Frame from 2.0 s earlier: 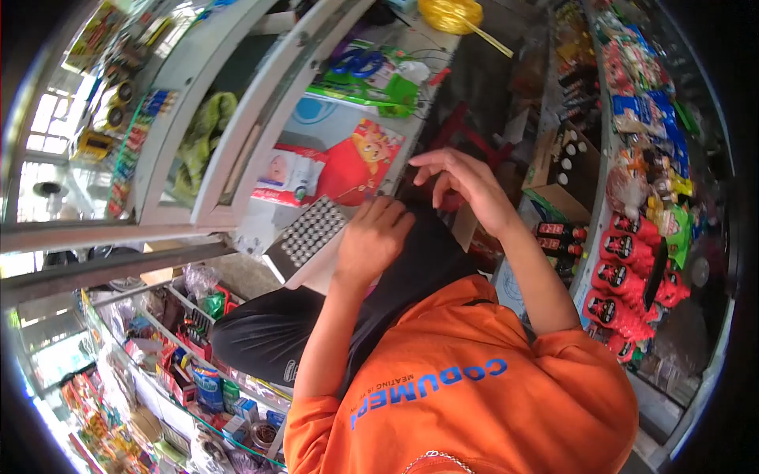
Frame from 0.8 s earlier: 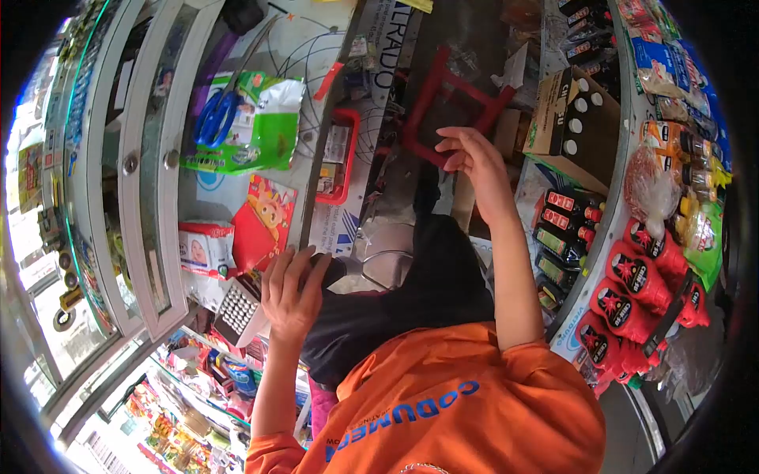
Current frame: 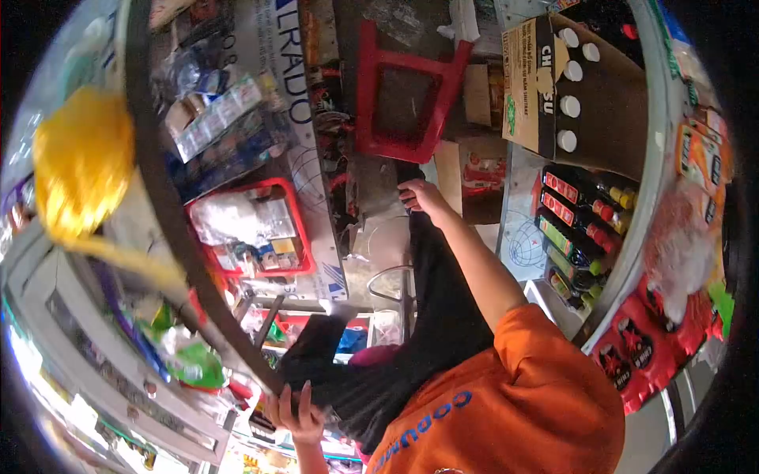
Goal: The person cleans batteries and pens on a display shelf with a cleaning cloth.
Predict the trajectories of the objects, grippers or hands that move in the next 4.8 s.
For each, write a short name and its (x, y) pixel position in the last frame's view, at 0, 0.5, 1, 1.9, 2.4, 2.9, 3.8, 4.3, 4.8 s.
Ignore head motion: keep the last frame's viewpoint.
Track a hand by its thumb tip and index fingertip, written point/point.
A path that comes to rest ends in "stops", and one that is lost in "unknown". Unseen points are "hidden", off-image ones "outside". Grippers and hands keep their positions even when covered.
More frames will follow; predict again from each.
small silver battery: hidden hidden hidden (386, 170) (391, 188) (396, 205) (388, 248) (340, 330) (285, 471)
left hand: (310, 401)/(302, 386) (362, 319)/(355, 309) (385, 302)/(380, 291) (382, 188)/(380, 185) (367, 182)/(369, 180) (389, 192)/(388, 192) (380, 244)/(384, 242) (358, 359)/(360, 341) (288, 450)/(273, 452)
right hand: (407, 181)/(399, 187) (393, 184)/(391, 187) (383, 191)/(385, 189) (388, 180)/(386, 178) (391, 162)/(381, 160) (395, 217)/(394, 211) (393, 252)/(392, 249) (358, 334)/(349, 319) outside

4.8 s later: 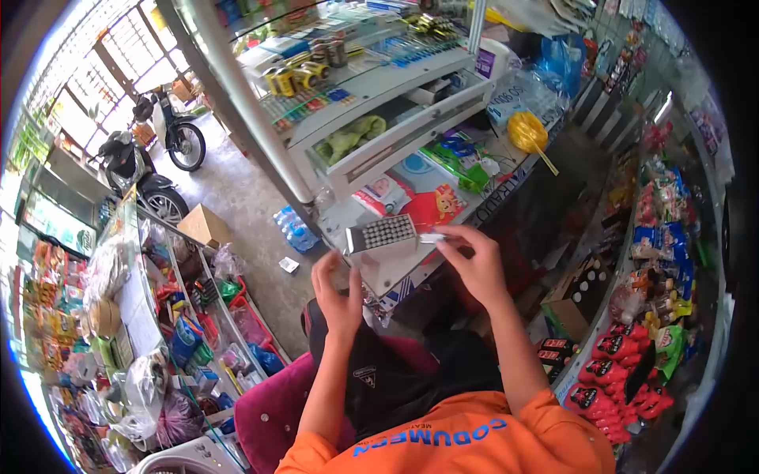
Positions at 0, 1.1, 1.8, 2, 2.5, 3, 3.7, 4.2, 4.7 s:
pink swivel stool: (311, 391) (311, 391) (311, 391) (311, 391) (311, 391) (311, 391) (316, 385) (341, 393) (343, 392)
left hand: (356, 269)/(340, 253) (356, 285)/(328, 257) (344, 291)/(316, 268) (340, 290)/(315, 270) (286, 310)/(286, 305) (276, 312)/(291, 311) (279, 334)/(291, 329) (328, 376)/(329, 365) (307, 394)/(296, 382)
right hand: (440, 245)/(441, 228) (360, 318)/(361, 290) (420, 370)/(423, 352) (434, 365)/(438, 347) (449, 361)/(450, 344) (448, 359)/(450, 342) (407, 323)/(406, 312) (395, 327)/(395, 333) (370, 340)/(377, 340)

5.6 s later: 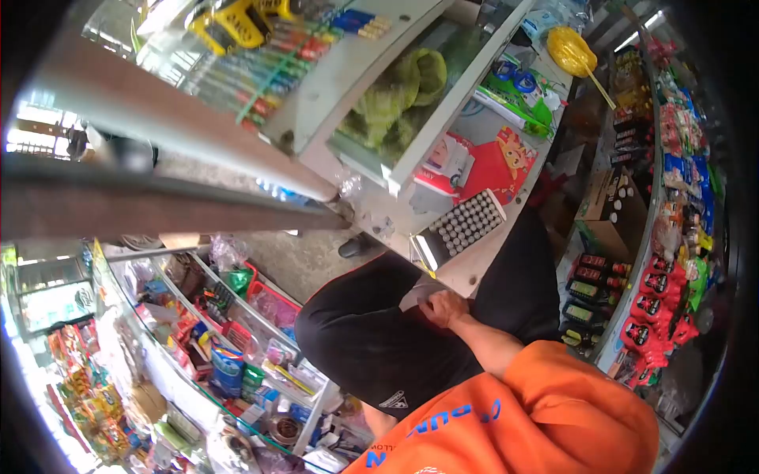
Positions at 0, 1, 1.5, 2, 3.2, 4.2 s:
pink swivel stool: (409, 355) (421, 319) (423, 321) (409, 381) (440, 323) (440, 323)
left hand: (393, 399)/(371, 386) (379, 398)/(358, 384) (391, 406)/(369, 396) (391, 409)/(367, 400) (321, 355)/(311, 346) unknown
right hand: (419, 302)/(430, 306) (555, 346)/(557, 338) (544, 354)/(548, 348) (537, 321)/(540, 314) (507, 378)/(510, 362) unknown

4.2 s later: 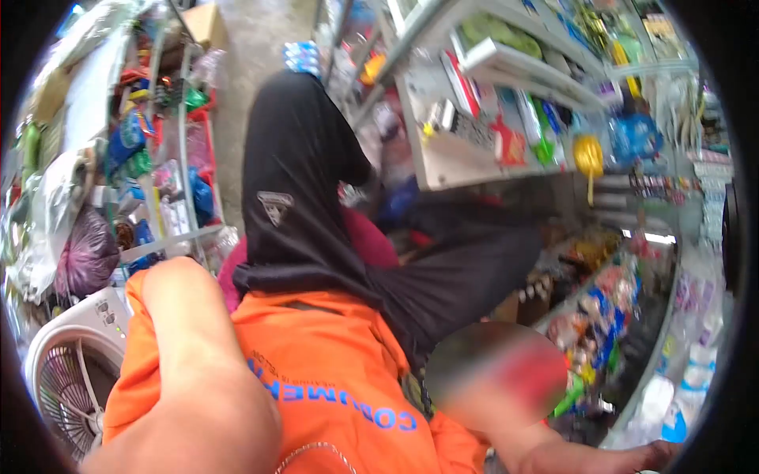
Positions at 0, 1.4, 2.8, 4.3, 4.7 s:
open box of batteries: (465, 130) (465, 130) (462, 132) (502, 204) (603, 86)
white-framed glass drawer: (534, 69) (534, 69) (544, 77) (546, 125) (537, 129)

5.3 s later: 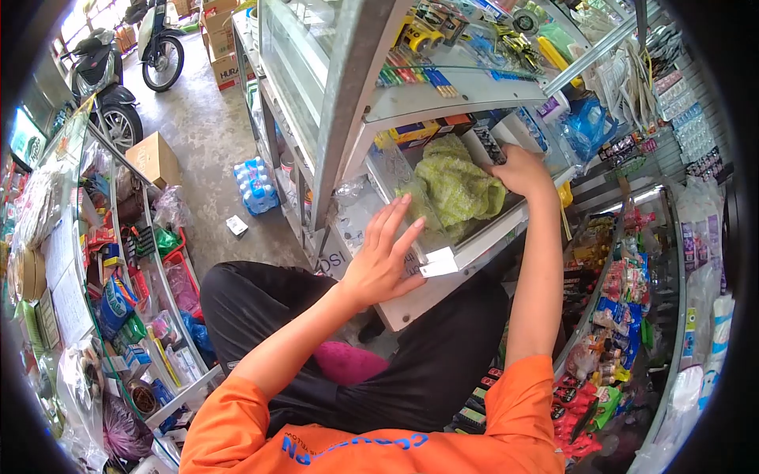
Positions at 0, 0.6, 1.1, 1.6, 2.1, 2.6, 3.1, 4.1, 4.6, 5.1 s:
green cleaning cloth: (455, 184) (455, 184) (455, 184) (455, 184) (455, 184) (455, 184) (455, 184) (455, 184) (435, 179) (438, 182)
left hand: (423, 279)/(422, 220) (423, 276)/(418, 214) (430, 274)/(413, 206) (427, 273)/(410, 208) (427, 275)/(410, 212) (426, 272)/(400, 205) (428, 269)/(396, 204) (427, 271)/(397, 210) (424, 275)/(398, 213) (422, 281)/(405, 219)
right hand: (483, 168)/(505, 157) (502, 203)/(507, 180) (504, 209)/(493, 202) (498, 210)/(487, 204) (498, 216)/(502, 186) (503, 215)/(506, 188) (503, 221)/(522, 191) (492, 236)/(516, 203) (435, 213)/(458, 157) (437, 202)/(451, 156)

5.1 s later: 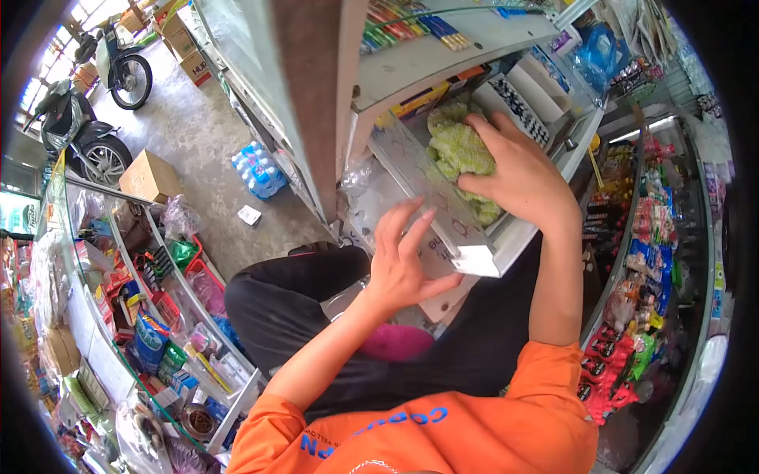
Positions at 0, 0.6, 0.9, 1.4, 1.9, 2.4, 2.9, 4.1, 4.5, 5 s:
green cleaning cloth: (461, 156) (476, 169) (484, 174) (498, 191) stops
left hand: (458, 270)/(429, 211) (448, 262)/(425, 213) (453, 267)/(429, 227) (556, 168)/(544, 122) (526, 157)/(546, 83) (524, 154)/(533, 75) (528, 144)/(532, 60) (527, 135)/(526, 66) (526, 134)/(526, 70) (523, 129)/(528, 66)
right hand: (464, 181)/(470, 119) (481, 190)/(480, 137) (480, 195)/(483, 145) (550, 151)/(566, 109) outside outside outside outside outside (502, 10)/outside

